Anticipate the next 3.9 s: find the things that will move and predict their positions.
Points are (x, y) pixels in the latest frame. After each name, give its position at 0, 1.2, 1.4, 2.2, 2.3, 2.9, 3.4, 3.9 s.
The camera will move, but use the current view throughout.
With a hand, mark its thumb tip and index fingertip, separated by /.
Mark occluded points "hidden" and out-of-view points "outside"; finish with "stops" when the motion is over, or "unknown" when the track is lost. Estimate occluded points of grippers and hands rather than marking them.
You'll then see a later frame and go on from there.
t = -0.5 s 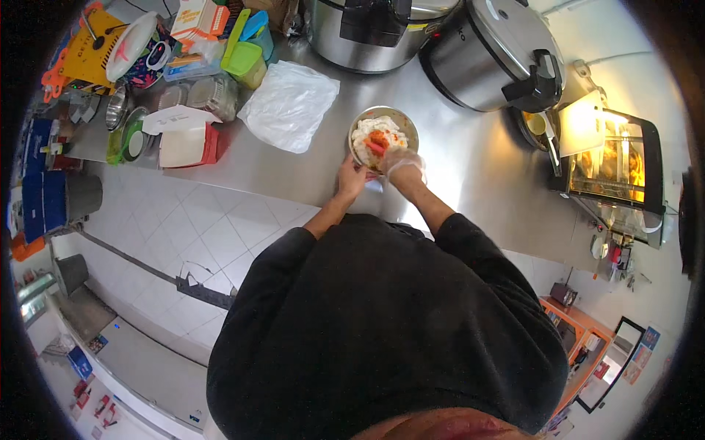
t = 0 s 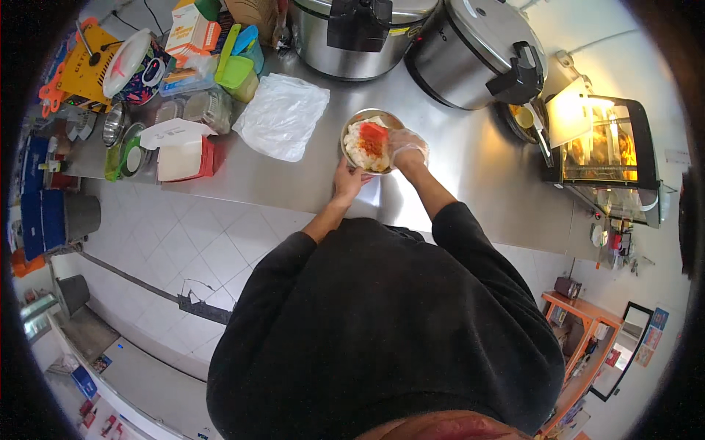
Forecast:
red rice paddle: (376, 133) (385, 130) (373, 150) (392, 138) (392, 138) (394, 137) (393, 141) (386, 136)
left hand: (362, 168)/(354, 153) (359, 162)/(351, 147) (360, 162)/(355, 147) (371, 160)/(344, 129) (369, 169)/(347, 132) (340, 153)/(305, 129) (337, 162)/(325, 141) (365, 174)/(361, 175)
right hand: (394, 142)/(396, 139) (402, 138)/(404, 134) (395, 151)/(396, 148) (409, 151)/(409, 148) (410, 153)/(410, 150) (412, 151)/(410, 147) (408, 154)/(408, 151) (406, 140)/(401, 133)

